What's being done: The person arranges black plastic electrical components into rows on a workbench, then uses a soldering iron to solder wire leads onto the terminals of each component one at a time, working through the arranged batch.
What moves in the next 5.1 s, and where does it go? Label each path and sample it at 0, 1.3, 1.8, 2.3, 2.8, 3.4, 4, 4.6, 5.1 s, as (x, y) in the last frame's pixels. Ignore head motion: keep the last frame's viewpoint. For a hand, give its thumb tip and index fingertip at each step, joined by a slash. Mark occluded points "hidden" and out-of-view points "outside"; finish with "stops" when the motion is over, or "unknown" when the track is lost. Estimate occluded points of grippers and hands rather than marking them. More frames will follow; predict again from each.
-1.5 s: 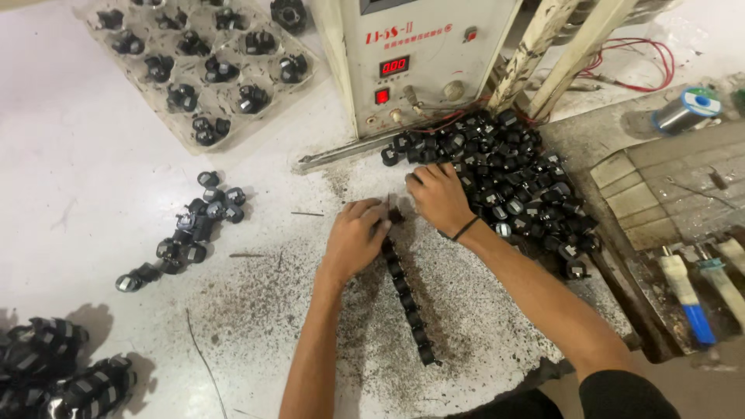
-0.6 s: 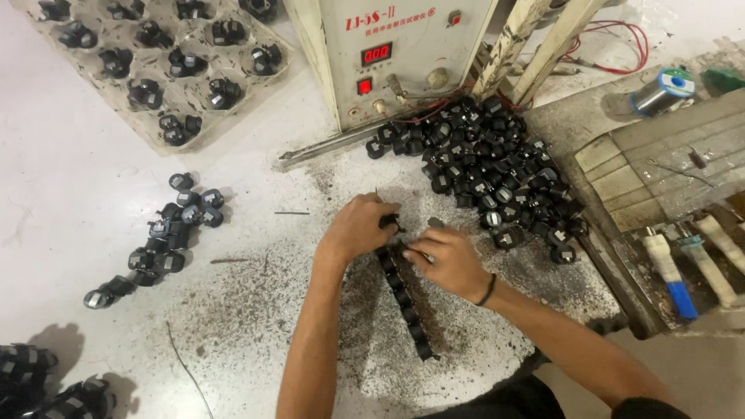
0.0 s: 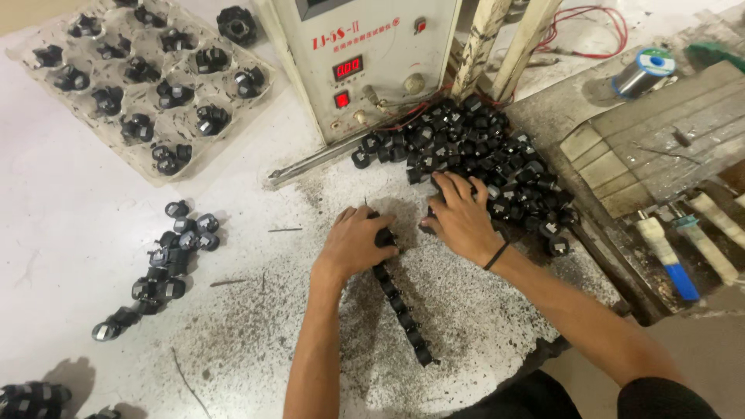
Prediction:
black plastic component: (431, 221) hidden hidden hidden hidden (411, 269) stops
black plastic component: hidden hidden hidden (448, 280) (428, 299) stops
black plastic component: hidden hidden hidden hidden hidden hidden hidden (462, 350) (448, 343)
left hand: (394, 254)/(393, 219) (405, 267)/(394, 208) (395, 274)/(387, 221) (405, 294)/(396, 210) (403, 289)/(390, 214) (411, 291)/(409, 287) (422, 312)/(422, 306) (429, 328)/(427, 325) (406, 264)/(406, 258)
right hand: (413, 219)/(424, 197) (409, 185)/(408, 167) (404, 292)/(411, 292) (438, 291)/(436, 270) (451, 203)/(431, 184) (417, 307)/(431, 308) (458, 338)/(439, 319) (457, 353)/(461, 344) (468, 233)/(466, 223)

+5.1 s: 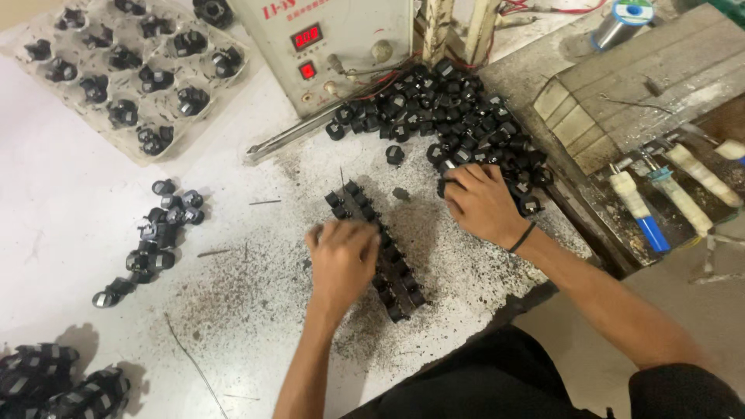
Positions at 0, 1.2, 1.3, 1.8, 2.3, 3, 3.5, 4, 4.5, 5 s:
black plastic component: (446, 187) (372, 175) (374, 175) hidden hidden hidden hidden hidden hidden hidden
black plastic component: hidden hidden hidden hidden hidden hidden hidden hidden (434, 231) (412, 243)
left hand: (380, 227)/(379, 222) (375, 167)/(381, 150) (378, 167)/(383, 153) (390, 193)/(392, 166) (394, 207)/(394, 175) (396, 211)/(394, 178) (403, 223)/(398, 171) (405, 228)/(394, 175) (410, 247)/(397, 164) (404, 244)/(392, 167)
right hand: (444, 196)/(441, 186) (404, 187)/(387, 166) (398, 195)/(383, 177) (392, 162)/(393, 154) (385, 135)/(360, 114) (405, 223)/(416, 221) (428, 166)/(425, 141) (402, 235)/(413, 233) (436, 246)/(432, 225) (433, 224)/(428, 209)

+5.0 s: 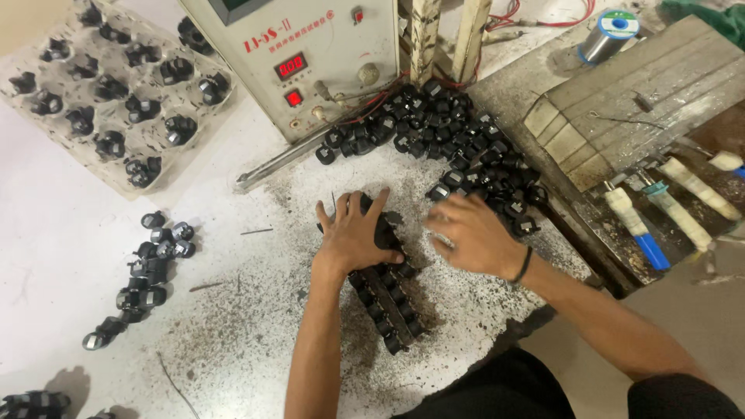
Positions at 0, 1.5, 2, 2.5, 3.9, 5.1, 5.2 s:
black plastic component: hidden hidden hidden (451, 240) hidden (440, 316) (440, 316)
black plastic component: hidden hidden hidden hidden (474, 195) (388, 190) (391, 194)
left hand: (400, 265)/(384, 187) (407, 269)/(406, 265) (419, 284)/(418, 277) (423, 305)/(423, 296) (433, 319)/(433, 310) (388, 186)/(393, 174) (388, 185)/(394, 174)
right hand: (429, 245)/(422, 229) (440, 232)/(441, 227) (437, 309)/(435, 303) (435, 253)/(448, 231) (471, 208)/(471, 197) (406, 213)/(407, 210) (402, 210)/(405, 207)

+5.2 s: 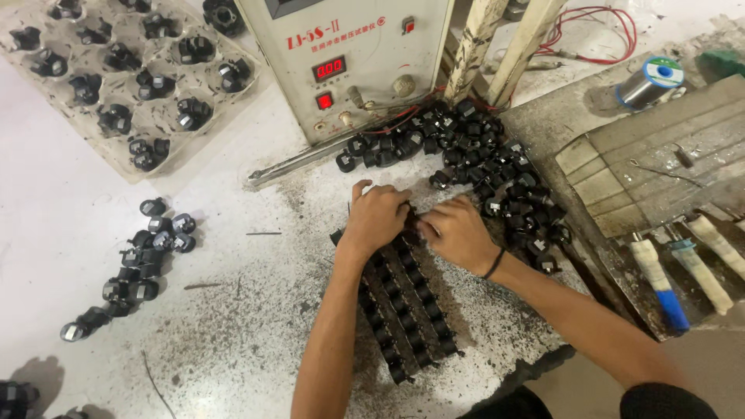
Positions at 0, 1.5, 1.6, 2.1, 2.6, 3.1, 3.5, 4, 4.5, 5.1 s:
black plastic component: hidden hidden (453, 212) (429, 256) hidden hidden hidden hidden hidden hidden
black plastic component: hidden hidden hidden hidden (456, 222) (429, 254) hidden hidden hidden hidden
black plastic component: hidden hidden hidden hidden hidden hidden (448, 277) (436, 264) stops
left hand: (407, 202)/(414, 191) (415, 232)/(418, 203) (414, 235)/(418, 202) (410, 229)/(416, 209) (424, 260)/(421, 204) (416, 242)/(418, 207) (424, 261)/(417, 201) (428, 266)/(423, 199) (430, 279)/(420, 205) (429, 267)/(428, 263)
right hand: (417, 229)/(421, 226) (460, 194)/(446, 181) (461, 213)/(443, 200) (429, 262)/(434, 258) (448, 216)/(447, 211) (427, 258)/(440, 261) (450, 286)/(453, 276) (491, 226)/(487, 218) (459, 253)/(451, 249) (480, 227)/(472, 219)

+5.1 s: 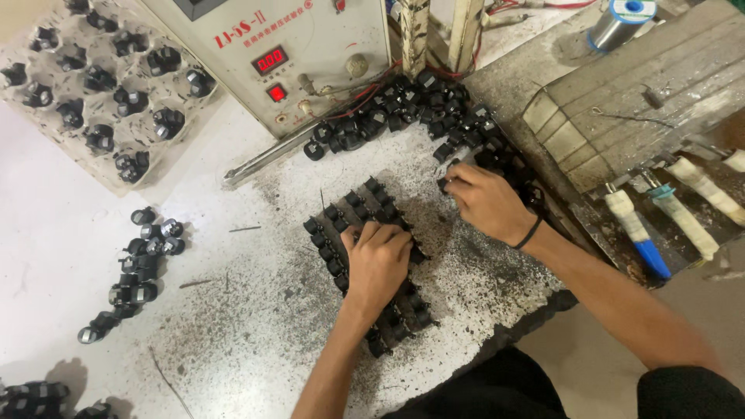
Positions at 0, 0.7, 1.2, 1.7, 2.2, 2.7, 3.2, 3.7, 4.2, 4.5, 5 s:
black plastic component: (447, 185) (426, 268) hidden hidden hidden hidden hidden hidden hidden hidden hidden
black plastic component: hidden (455, 194) (455, 289) hidden hidden hidden hidden hidden hidden hidden hidden
black plastic component: hidden hidden hidden hidden (467, 240) (470, 294) (444, 302) stops
black plastic component: hidden hidden hidden hidden hidden (517, 227) (523, 227) (392, 179) (392, 179) hidden hidden
black plastic component: hidden hidden hidden hidden hidden hidden hidden hidden (436, 196) (408, 194) hidden
left hand: (408, 243)/(406, 239) (416, 258)/(415, 256) (424, 276)/(422, 272) (427, 287)/(429, 284) (434, 293)/(431, 286) (435, 289)/(433, 286) (435, 292)/(435, 288) (412, 248)/(411, 241) (383, 176)/(382, 159) (397, 174)/(398, 173) (403, 192)/(409, 167)
right hand: (456, 197)/(447, 190) (438, 281)/(435, 270) (458, 292)/(462, 284) (476, 227)/(483, 223) (458, 248)/(460, 228) (468, 311)/(468, 283) (525, 256)/(520, 230) (383, 177)/(385, 170) (454, 201)/(432, 184) (411, 199)/(419, 198) (445, 177)/(439, 171)

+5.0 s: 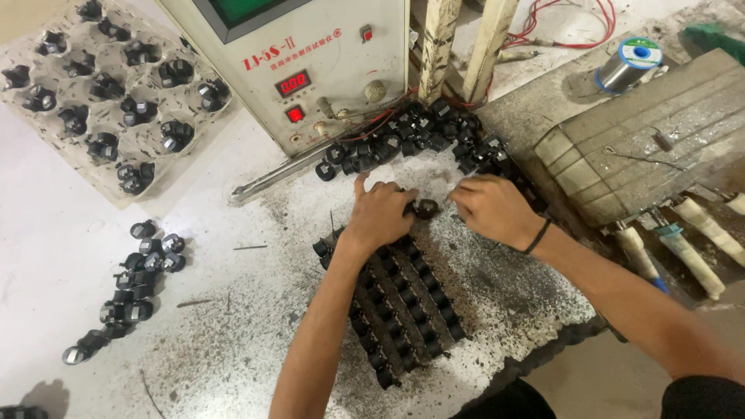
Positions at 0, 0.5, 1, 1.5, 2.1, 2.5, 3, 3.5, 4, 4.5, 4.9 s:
black plastic component: (427, 209) (439, 221) hidden hidden hidden hidden hidden hidden (417, 222) stops
black plastic component: hidden hidden (465, 153) (444, 249) hidden hidden hidden hidden (424, 236) stops
black plastic component: hidden hidden hidden (455, 193) (456, 243) (435, 256) hidden hidden hidden (432, 249) (432, 249)
black plastic component: hidden hidden hidden hidden hidden hidden (465, 259) (440, 267) hidden hidden hidden
black plastic component: hidden hidden hidden hidden hidden hidden hidden hidden (472, 270) (451, 283) hidden
black plastic component: hidden hidden hidden hidden hidden hidden hidden hidden hidden (507, 240) (468, 298)
left hand: (413, 216)/(419, 191) (416, 214)/(421, 190) (420, 216)/(423, 187) (422, 233)/(422, 194) (428, 247)/(419, 191) (430, 248)/(414, 195) (435, 266)/(423, 189) (433, 266)/(422, 192) (439, 272)/(439, 266) (441, 274)/(440, 270) (450, 289)/(452, 279)
right hand: (455, 204)/(449, 197) (439, 225)/(440, 219) (468, 177)/(453, 157) (444, 254)/(450, 247) (471, 246)/(453, 232) (444, 269)/(451, 260) (483, 277)/(465, 252) (482, 243)/(492, 229) (494, 290)/(480, 269) (513, 255)/(500, 236) (472, 309)/(477, 300)

